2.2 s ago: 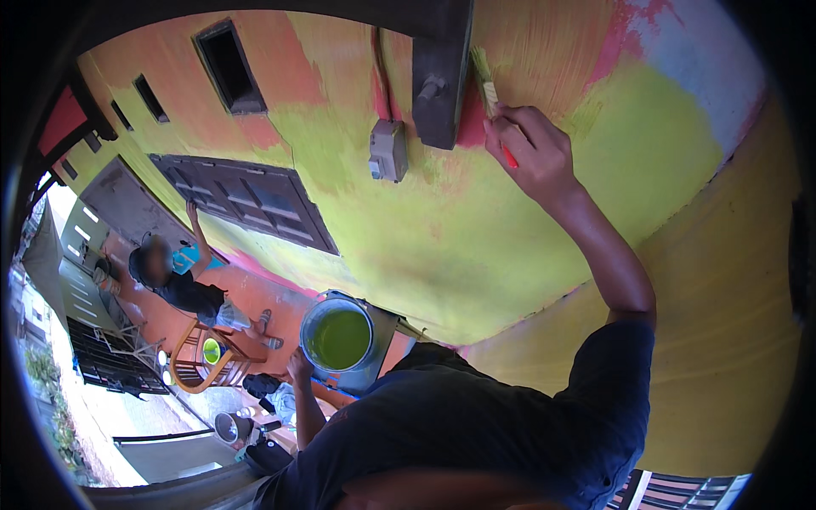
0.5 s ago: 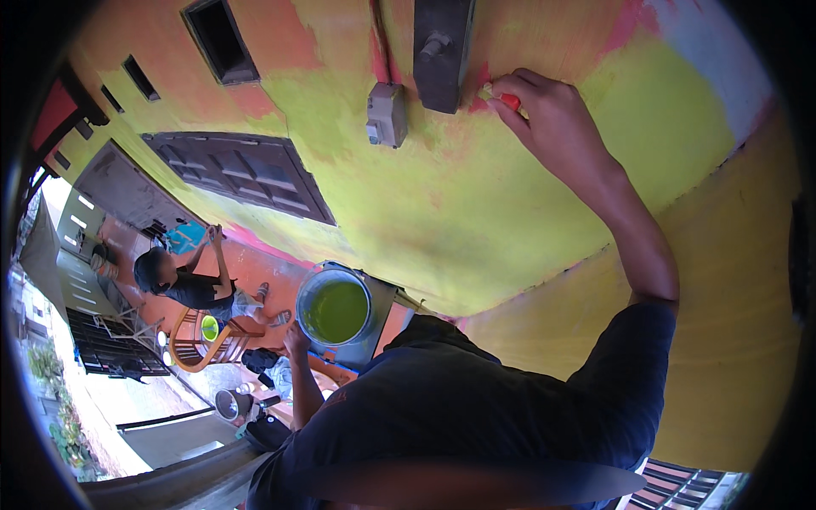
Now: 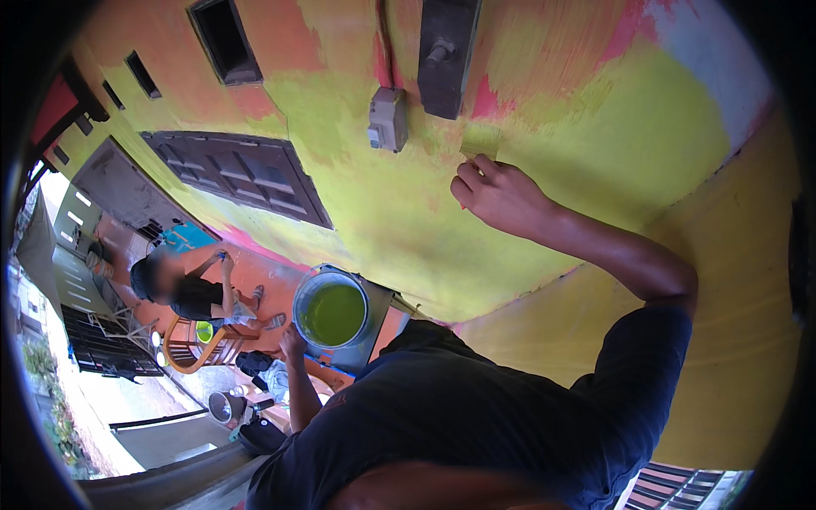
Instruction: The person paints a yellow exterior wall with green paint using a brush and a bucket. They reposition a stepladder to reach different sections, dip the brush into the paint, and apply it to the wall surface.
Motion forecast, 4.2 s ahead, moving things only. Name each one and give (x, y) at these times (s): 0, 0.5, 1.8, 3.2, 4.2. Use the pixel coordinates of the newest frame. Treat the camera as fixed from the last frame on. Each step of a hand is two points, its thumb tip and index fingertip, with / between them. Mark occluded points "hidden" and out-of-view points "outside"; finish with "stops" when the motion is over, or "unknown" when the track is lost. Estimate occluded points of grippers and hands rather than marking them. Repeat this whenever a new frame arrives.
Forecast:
paintbrush with red-tipped handle: (478, 150) (494, 92) (488, 98) (502, 124) (499, 183)
right hand: (478, 185)/(474, 175) (494, 140)/(490, 129) (484, 141)/(483, 134) (497, 132)/(508, 128) (504, 190)/(504, 188)

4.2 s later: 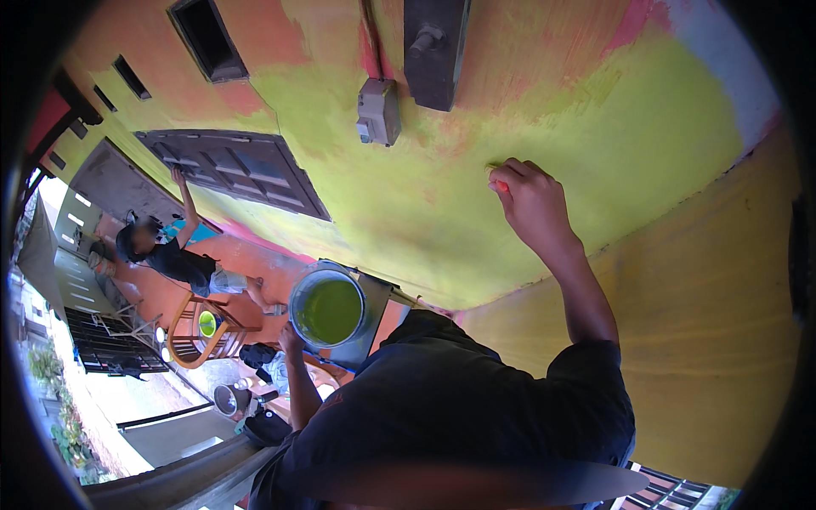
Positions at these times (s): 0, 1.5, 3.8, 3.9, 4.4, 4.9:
paintbrush with red-tipped handle: (497, 178) (478, 158) hidden hidden (472, 144) (562, 41)
right hand: (503, 185)/(502, 183) (483, 166)/(481, 165) unknown

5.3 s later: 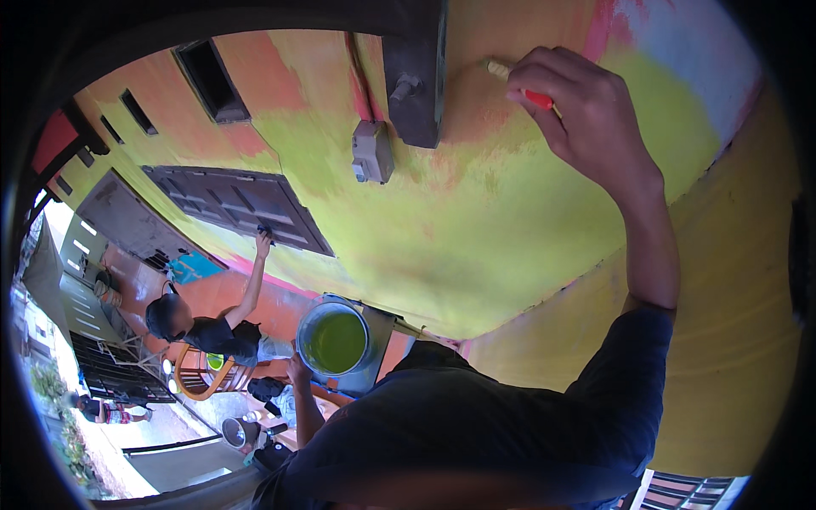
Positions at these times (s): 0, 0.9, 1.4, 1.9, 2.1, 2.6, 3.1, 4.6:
paintbrush with red-tipped handle: (515, 80) (542, 131) (553, 156) (570, 114) (521, 210) (362, 291) (323, 325) (332, 325)

